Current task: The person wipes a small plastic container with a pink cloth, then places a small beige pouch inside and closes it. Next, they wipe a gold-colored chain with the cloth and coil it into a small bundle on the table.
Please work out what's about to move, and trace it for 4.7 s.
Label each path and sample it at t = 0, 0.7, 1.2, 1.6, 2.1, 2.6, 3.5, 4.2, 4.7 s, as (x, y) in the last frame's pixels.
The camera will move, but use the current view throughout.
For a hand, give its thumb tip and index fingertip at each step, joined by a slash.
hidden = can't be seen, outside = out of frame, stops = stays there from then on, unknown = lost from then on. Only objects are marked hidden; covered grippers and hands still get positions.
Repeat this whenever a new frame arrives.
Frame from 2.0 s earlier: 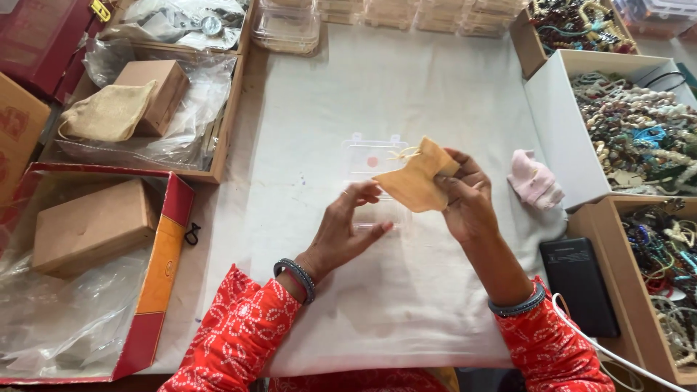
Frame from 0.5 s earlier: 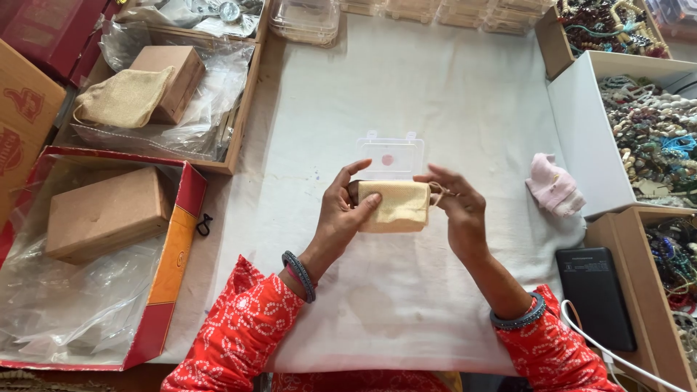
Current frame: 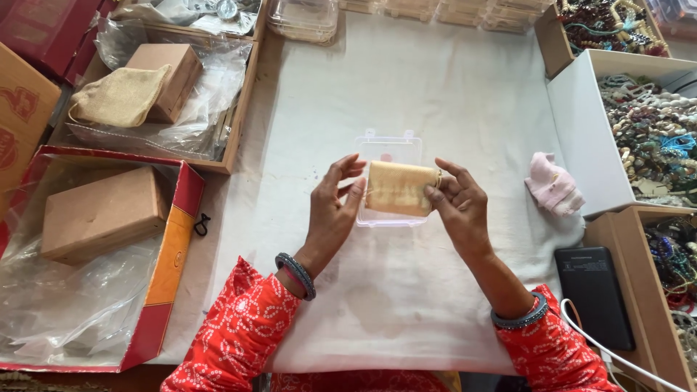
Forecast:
beige drawstring pouch: (401, 188) (387, 207) (396, 208) (399, 206) (399, 206) (397, 208) (384, 211) (390, 212) (392, 208)
left hand: (364, 179)/(358, 154) (371, 208)/(364, 191) (385, 221)/(381, 203) (394, 223)/(386, 206) (395, 225)/(389, 207) (398, 230)/(390, 223) (361, 195)/(355, 193) (375, 206)/(373, 203) (390, 233)/(380, 222)
right hand: (428, 189)/(436, 160) (408, 203)/(414, 186) (409, 203)/(416, 188) (412, 200)/(415, 188) (412, 221)/(407, 200) (414, 214)/(409, 203) (408, 213)/(403, 205) stops

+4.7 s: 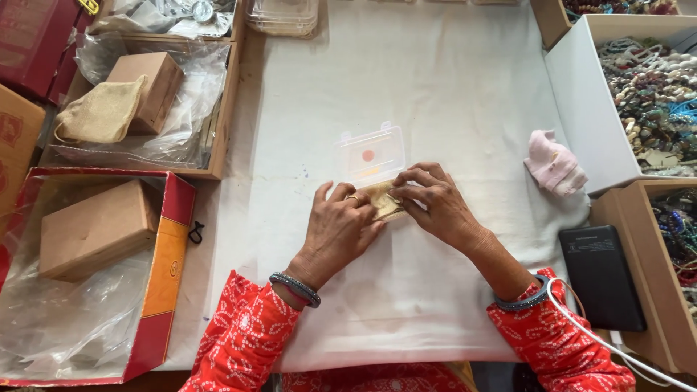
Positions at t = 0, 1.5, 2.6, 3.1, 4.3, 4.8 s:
beige drawstring pouch: (382, 199) (374, 189) (378, 194) (380, 191) (382, 170) (382, 171)
clear plastic container with red dot: (377, 179) (377, 170) (378, 193) (379, 191) (382, 170) (381, 171)
left hand: (382, 226)/(372, 215) (366, 216)/(367, 199) (363, 215)/(366, 185) (363, 214)/(367, 187) (355, 190)/(340, 156) (355, 186)/(338, 146)
right hand: (400, 202)/(393, 193) (395, 197)/(393, 187) (406, 188)/(404, 183) (409, 183)/(408, 166) (411, 183)/(416, 150) (410, 187)/(413, 156)

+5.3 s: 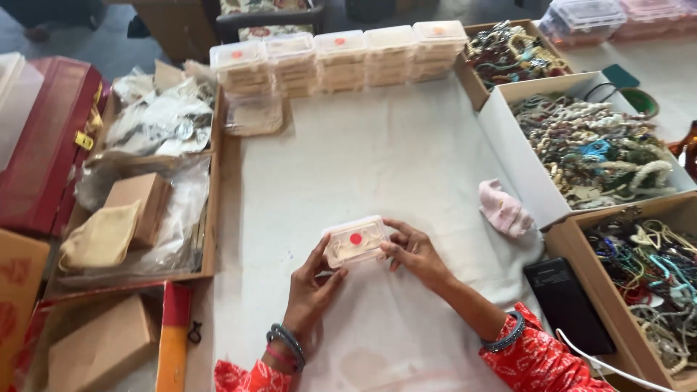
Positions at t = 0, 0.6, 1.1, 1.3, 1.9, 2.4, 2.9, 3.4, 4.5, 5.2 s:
beige drawstring pouch: (356, 243) (354, 240) (289, 77) (257, 43) (233, 41) (234, 45) (228, 45) (228, 45) hidden hidden
clear plastic container with red dot: (356, 242) (354, 240) (287, 76) (255, 42) (231, 39) (232, 44) (227, 44) (227, 44) hidden hidden
gold-colored chain: (660, 238) (660, 238) (660, 238) (660, 238) (660, 238) (660, 238) (660, 238) (660, 238) (660, 238) outside
left hand: (344, 272)/(327, 231) (344, 271)/(319, 229) (341, 263)/(331, 234) (339, 264)/(336, 245) (332, 267)/(333, 255) (331, 267)/(332, 255) (332, 266)/(333, 253) (342, 263)/(342, 251) (402, 264)/(404, 254) (392, 267)/(393, 259)
right hand: (383, 244)/(381, 220) (386, 239)/(382, 218) (323, 82)/(323, 71) (286, 46)/(289, 38) (257, 37)/(259, 34) (258, 41)/(264, 43) (269, 52)/(274, 43) (342, 196)/(342, 182) outside outside

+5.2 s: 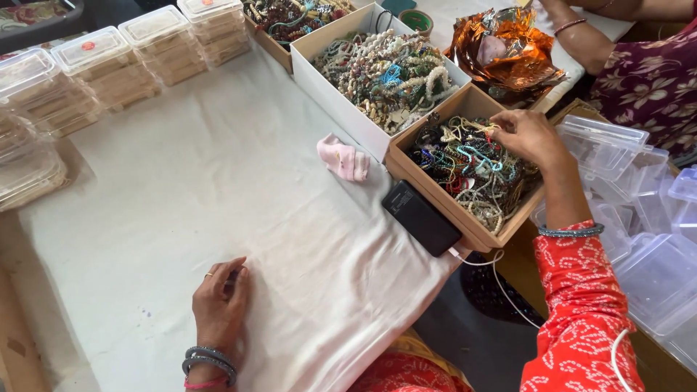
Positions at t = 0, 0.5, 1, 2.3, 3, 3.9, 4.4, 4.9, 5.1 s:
gold-colored chain: (477, 126) (496, 114) (429, 167) (248, 220) (238, 251) (204, 282) (228, 169) (246, 234) (238, 246)
pink cloth: (343, 159) (343, 159) (343, 159) (238, 251) (285, 178) (273, 180) (274, 179) (304, 147) (255, 197)
left hand: (245, 270)/(244, 261) (243, 270)/(243, 261) (243, 268)/(243, 257) (237, 290)/(230, 282) (216, 296)/(210, 291) (258, 225)/(248, 226) (212, 138)/(207, 123) (224, 296)/(224, 284) (231, 303)/(220, 285)
right hand: (490, 133)/(493, 122) (519, 92)/(519, 88) (452, 118)/(455, 115) (247, 253)/(228, 254) (294, 191)/(274, 182) (291, 191)/(270, 184) (290, 191)/(270, 183) (304, 158)/(296, 143) (267, 213)/(247, 211)

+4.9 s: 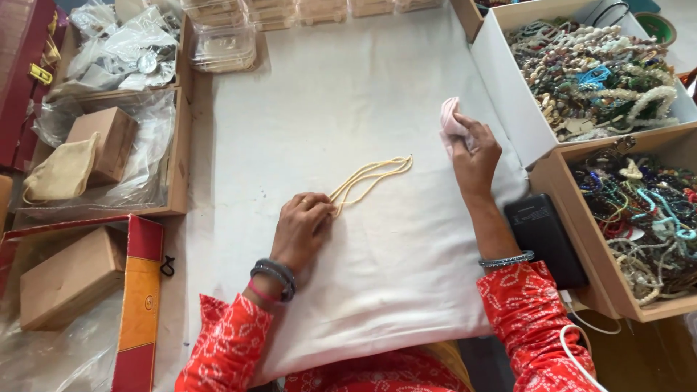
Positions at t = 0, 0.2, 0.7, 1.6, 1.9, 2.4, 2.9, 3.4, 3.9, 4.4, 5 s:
gold-colored chain: (368, 177) (357, 185) (366, 182) (358, 195) (349, 205) (358, 198) (389, 171) (363, 189) (331, 239) (362, 160) (361, 203)
pink cloth: (453, 123) (386, 150) (423, 135) (384, 160) (358, 179) (378, 165) (351, 193) (415, 144) (412, 144) (412, 145) (360, 173)
left hand: (330, 219)/(334, 209) (334, 228)/(331, 208) (330, 227)/(331, 213) (337, 232)/(337, 217) (335, 233)/(338, 217) (335, 230)/(340, 213) (333, 227)/(337, 215) (321, 212)/(320, 210) (359, 179)/(367, 176) (393, 225)/(392, 191) (362, 253)/(360, 229)
right hand: (453, 132)/(454, 114) (398, 166)/(384, 156) (432, 148)/(423, 138) (404, 173)/(382, 162) (379, 190)/(358, 182) (394, 177)/(378, 166) (373, 200)/(352, 190) (432, 158)/(412, 143) (430, 159)/(411, 145) (430, 158)/(412, 145) (383, 184)/(358, 180)

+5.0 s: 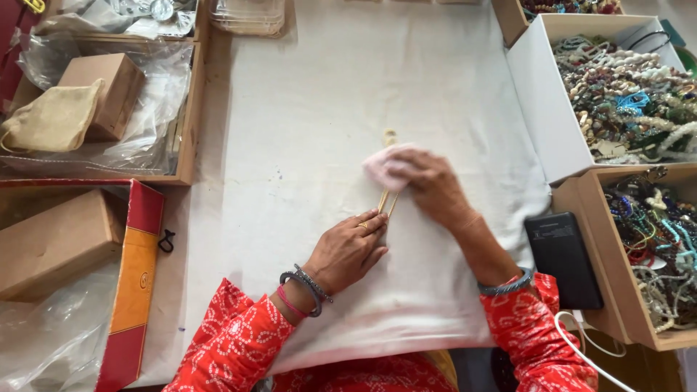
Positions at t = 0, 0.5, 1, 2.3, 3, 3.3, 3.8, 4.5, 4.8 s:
gold-colored chain: (389, 197) (391, 196) (386, 194) (421, 169) (375, 199) (364, 212) (388, 193) (414, 175) (352, 199)
pink cloth: (388, 166) (405, 164) (402, 163) (376, 195) (398, 171) (384, 186) (417, 158) (455, 139) (452, 140)
left hand: (385, 249)/(385, 223) (377, 238)/(372, 232) (364, 232)/(365, 232) (356, 228)/(360, 224) (359, 233)/(357, 231) (360, 231)/(357, 231) (359, 230)/(357, 229) (413, 201)/(413, 186) (426, 178)/(422, 172)
right hand: (411, 180)/(388, 172) (424, 179)/(405, 171) (420, 180)/(402, 168) (394, 205)/(377, 191) (416, 187)/(398, 177) (397, 194)/(381, 192) (430, 173)/(419, 159) (475, 155)/(458, 136) (472, 157)/(456, 138)

